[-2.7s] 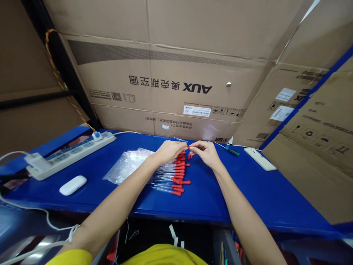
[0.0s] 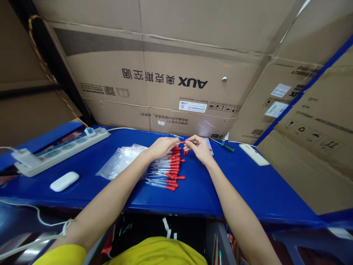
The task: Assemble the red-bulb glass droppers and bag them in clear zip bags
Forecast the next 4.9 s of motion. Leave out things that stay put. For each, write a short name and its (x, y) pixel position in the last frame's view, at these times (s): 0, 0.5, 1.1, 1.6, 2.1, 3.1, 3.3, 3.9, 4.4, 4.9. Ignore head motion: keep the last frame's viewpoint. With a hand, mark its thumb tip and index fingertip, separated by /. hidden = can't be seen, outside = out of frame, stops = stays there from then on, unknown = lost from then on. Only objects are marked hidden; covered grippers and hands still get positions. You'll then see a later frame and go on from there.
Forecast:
red rubber bulb: (183, 143) (184, 142) (185, 140) (184, 141) (181, 139) (173, 139) (173, 139) (173, 139) hidden hidden
clear glass dropper tube: (173, 144) (173, 143) (174, 142) (173, 142) (170, 141) (161, 142) hidden hidden hidden hidden
clear glass dropper tube: hidden hidden hidden hidden hidden hidden hidden (166, 141) (177, 142) (174, 142)
left hand: (178, 144)/(176, 148) (179, 143)/(178, 148) (180, 142)/(180, 146) (180, 143)/(179, 147) (178, 140)/(178, 141) (165, 142)/(169, 139) (167, 142)/(171, 139) (174, 141)/(175, 139) (183, 142)/(187, 141) (181, 142)/(182, 143)
right hand: (185, 142)/(186, 142) (185, 140)/(186, 141) (186, 139)/(187, 139) (185, 140)/(186, 140) (184, 140)/(184, 139) (183, 137)/(182, 136) (182, 138)/(180, 138) (194, 139)/(192, 139) (186, 140)/(185, 140) (196, 151)/(196, 152)

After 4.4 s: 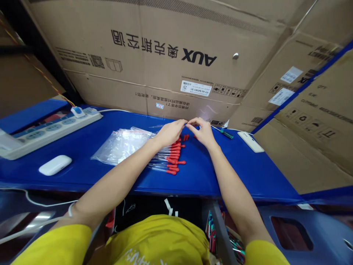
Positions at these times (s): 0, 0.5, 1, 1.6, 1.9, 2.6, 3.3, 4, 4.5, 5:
red rubber bulb: (195, 137) (196, 137) (187, 127) (186, 124) (185, 127) (186, 127) (184, 125) stops
left hand: (184, 127)/(187, 126) (181, 127)/(181, 129) (181, 126)/(182, 127) (183, 127)/(182, 130) (182, 130)/(181, 132) (183, 129)/(182, 130) (179, 119)/(175, 131) (179, 120)/(176, 131) (176, 117)/(173, 129) (177, 119)/(174, 128)
right hand: (187, 125)/(186, 125) (195, 137)/(196, 138) (186, 126)/(187, 127) (186, 125)/(187, 126) (185, 128)/(186, 128) (187, 125)/(187, 126) (185, 124)/(186, 125) (185, 124)/(187, 127) (185, 123)/(185, 122) (186, 123)/(188, 126)

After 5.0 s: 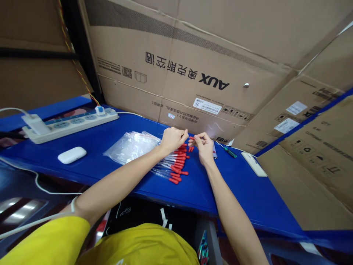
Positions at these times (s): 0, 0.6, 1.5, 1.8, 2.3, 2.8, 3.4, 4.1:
red rubber bulb: (192, 138) (193, 138) (189, 136) (184, 137) stops
clear glass dropper tube: (180, 135) (181, 136) (178, 135) (173, 136) hidden hidden hidden hidden
left hand: (187, 131)/(182, 138) (187, 131)/(183, 140) (186, 130)/(181, 139) (182, 132)/(178, 137) (179, 144)/(180, 139) stops
right hand: (195, 135)/(196, 139) (195, 135)/(197, 139) (192, 136)/(191, 136) (187, 139)/(187, 138) (186, 142)/(184, 141) (185, 147)/(183, 145) (185, 147)/(184, 146) (188, 147)/(187, 147)

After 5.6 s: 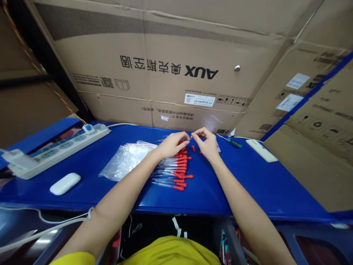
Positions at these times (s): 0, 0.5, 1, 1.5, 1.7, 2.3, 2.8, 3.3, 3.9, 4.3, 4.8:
red rubber bulb: (194, 149) (192, 146) (193, 134) (190, 134) (190, 135) (190, 136) (190, 138) (196, 135) (197, 135) (197, 135) (200, 135)
clear glass dropper tube: (183, 141) (176, 137) (178, 135) (177, 136) (177, 136) (177, 138) (177, 139) (184, 136) (185, 138) (186, 137) (189, 139)
left hand: (188, 142)/(189, 142) (183, 137)/(184, 140) (185, 135)/(186, 140) (186, 136)/(185, 141) (186, 137)/(185, 141) (186, 139)/(183, 141) (186, 141)/(184, 143) (185, 134)/(181, 142) (187, 138)/(185, 142) (188, 138)/(186, 142) (192, 139)/(190, 143)
right hand: (192, 133)/(193, 136) (191, 148)/(190, 147) (192, 136)/(196, 133) (191, 136)/(192, 133) (191, 136)/(193, 134) (191, 137)/(193, 135) (190, 140)/(191, 137) (197, 132)/(197, 134) (197, 131)/(197, 135) (199, 130)/(200, 136) (202, 130)/(203, 136)

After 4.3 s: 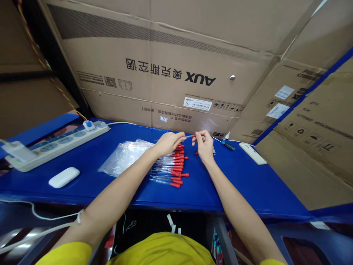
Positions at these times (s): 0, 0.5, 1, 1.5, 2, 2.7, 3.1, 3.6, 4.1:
red rubber bulb: (195, 135) (197, 136) (198, 134) (193, 133) (193, 135) (191, 136) (185, 136) (178, 138) (178, 138)
clear glass dropper tube: (184, 138) (186, 139) (186, 137) (181, 135) (181, 137) (179, 138) (173, 138) (166, 140) hidden
left hand: (186, 138)/(184, 142) (190, 139)/(188, 143) (188, 138)/(186, 141) (185, 137)/(183, 141) (185, 137)/(182, 143) (185, 138)/(181, 143) (178, 137)/(177, 141) (172, 141)/(171, 140) (174, 146)/(175, 139)
right hand: (196, 131)/(197, 137) (199, 131)/(200, 137) (200, 128)/(197, 133) (198, 129)/(196, 131) (195, 132)/(195, 134) (194, 133)/(192, 135) (188, 137)/(188, 136) (184, 151)/(182, 148) (181, 148)/(182, 151)

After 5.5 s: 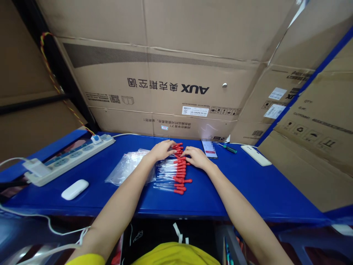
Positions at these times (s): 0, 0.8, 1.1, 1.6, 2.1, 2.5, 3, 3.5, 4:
red rubber bulb: (199, 158) (199, 158) (200, 158) (190, 144) stops
clear glass dropper tube: (169, 151) (180, 147) (175, 144) stops
left hand: (175, 151)/(176, 146) (187, 147)/(189, 146) (182, 144)/(184, 145) (184, 145)/(184, 148) stops
right hand: (185, 158)/(180, 158) (191, 148)/(189, 146) (201, 159)/(199, 157) (189, 146)/(188, 145) stops

